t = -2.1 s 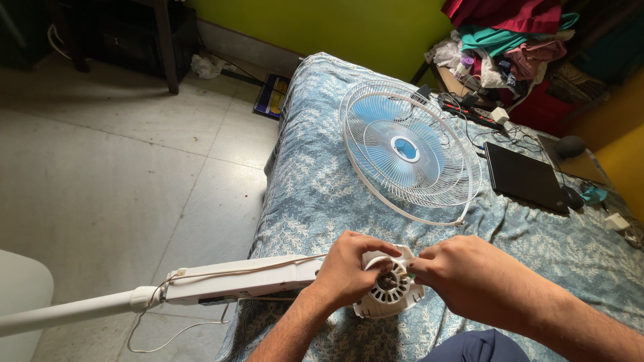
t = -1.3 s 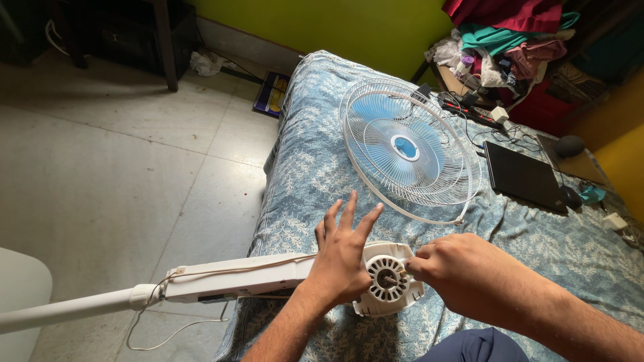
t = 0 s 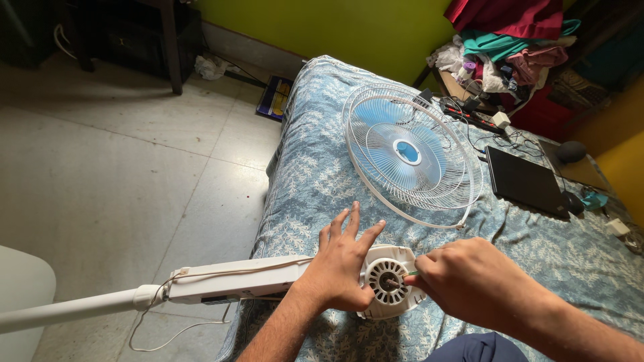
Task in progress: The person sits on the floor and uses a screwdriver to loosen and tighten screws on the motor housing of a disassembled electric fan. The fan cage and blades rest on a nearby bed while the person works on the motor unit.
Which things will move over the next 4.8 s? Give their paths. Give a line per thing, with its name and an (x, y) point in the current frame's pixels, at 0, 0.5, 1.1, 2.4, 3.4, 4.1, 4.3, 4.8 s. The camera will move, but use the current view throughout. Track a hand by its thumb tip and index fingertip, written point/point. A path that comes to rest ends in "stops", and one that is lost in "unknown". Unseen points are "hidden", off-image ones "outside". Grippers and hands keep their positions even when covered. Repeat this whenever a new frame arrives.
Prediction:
left hand: (367, 290)/(377, 221) (410, 294)/(392, 267) (423, 293)/(410, 263) (407, 274)/(406, 256) (415, 290)/(402, 265) (394, 271)/(404, 254) (400, 274)/(410, 259) (402, 273)/(406, 257)
right hand: (408, 287)/(432, 283) (392, 289)/(442, 289) (423, 280)/(427, 266) (399, 265)/(432, 263) (395, 284)/(441, 280) (443, 269)/(453, 273) (439, 271)/(455, 274) (426, 275)/(442, 278)

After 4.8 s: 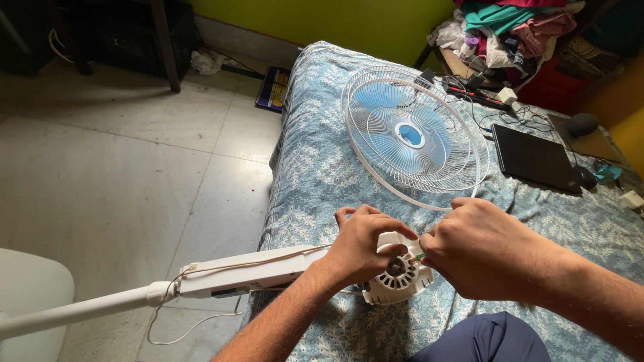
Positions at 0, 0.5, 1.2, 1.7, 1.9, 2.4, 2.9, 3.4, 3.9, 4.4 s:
left hand: (408, 257)/(411, 241) (406, 257)/(410, 242) (406, 256)/(410, 241) (420, 275)/(410, 254) (420, 269)/(414, 249) (425, 270)/(414, 256) (420, 266)/(407, 254) (411, 264)/(410, 251) (416, 257)/(411, 255) (406, 258)/(410, 252)
right hand: (431, 258)/(448, 260) (435, 259)/(444, 260) (440, 253)/(444, 257) (406, 272)/(447, 267) (413, 272)/(434, 257) (409, 269)/(452, 274) (402, 269)/(448, 271) (432, 255)/(436, 247) (414, 256)/(435, 260) (407, 259)/(435, 260)

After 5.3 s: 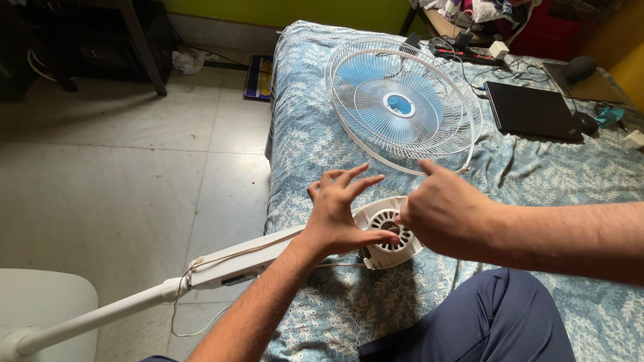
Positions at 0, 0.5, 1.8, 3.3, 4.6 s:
left hand: (394, 246)/(380, 179) (362, 251)/(338, 158) (334, 253)/(317, 232) (329, 259)/(293, 182) (331, 257)/(293, 187)
right hand: (415, 219)/(433, 218) (424, 225)/(437, 220) (424, 229)/(425, 218) (419, 223)/(419, 207) (418, 220)/(406, 204)

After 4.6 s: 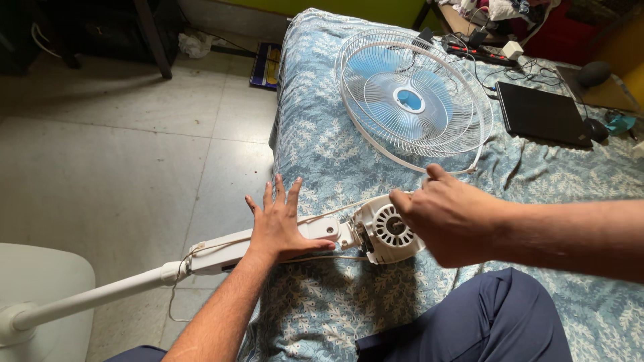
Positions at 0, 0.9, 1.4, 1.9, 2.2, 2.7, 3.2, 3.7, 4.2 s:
green-handled screwdriver: hidden hidden hidden hidden hidden hidden (357, 207) (357, 232) (347, 233)
left hand: (331, 250)/(297, 178) (333, 249)/(298, 179) (334, 247)/(295, 182) (334, 247)/(295, 183) (335, 247)/(296, 183) (334, 252)/(302, 181) (306, 248)/(299, 228) (312, 271)/(296, 247) (312, 228)/(302, 208)
right hand: (424, 217)/(412, 200) (420, 221)/(432, 217) (424, 213)/(416, 205) (430, 209)/(438, 197) (436, 228)/(441, 203) (413, 219)/(431, 200) (375, 200)/(377, 198) (368, 227)/(376, 229) (358, 230)/(361, 231)

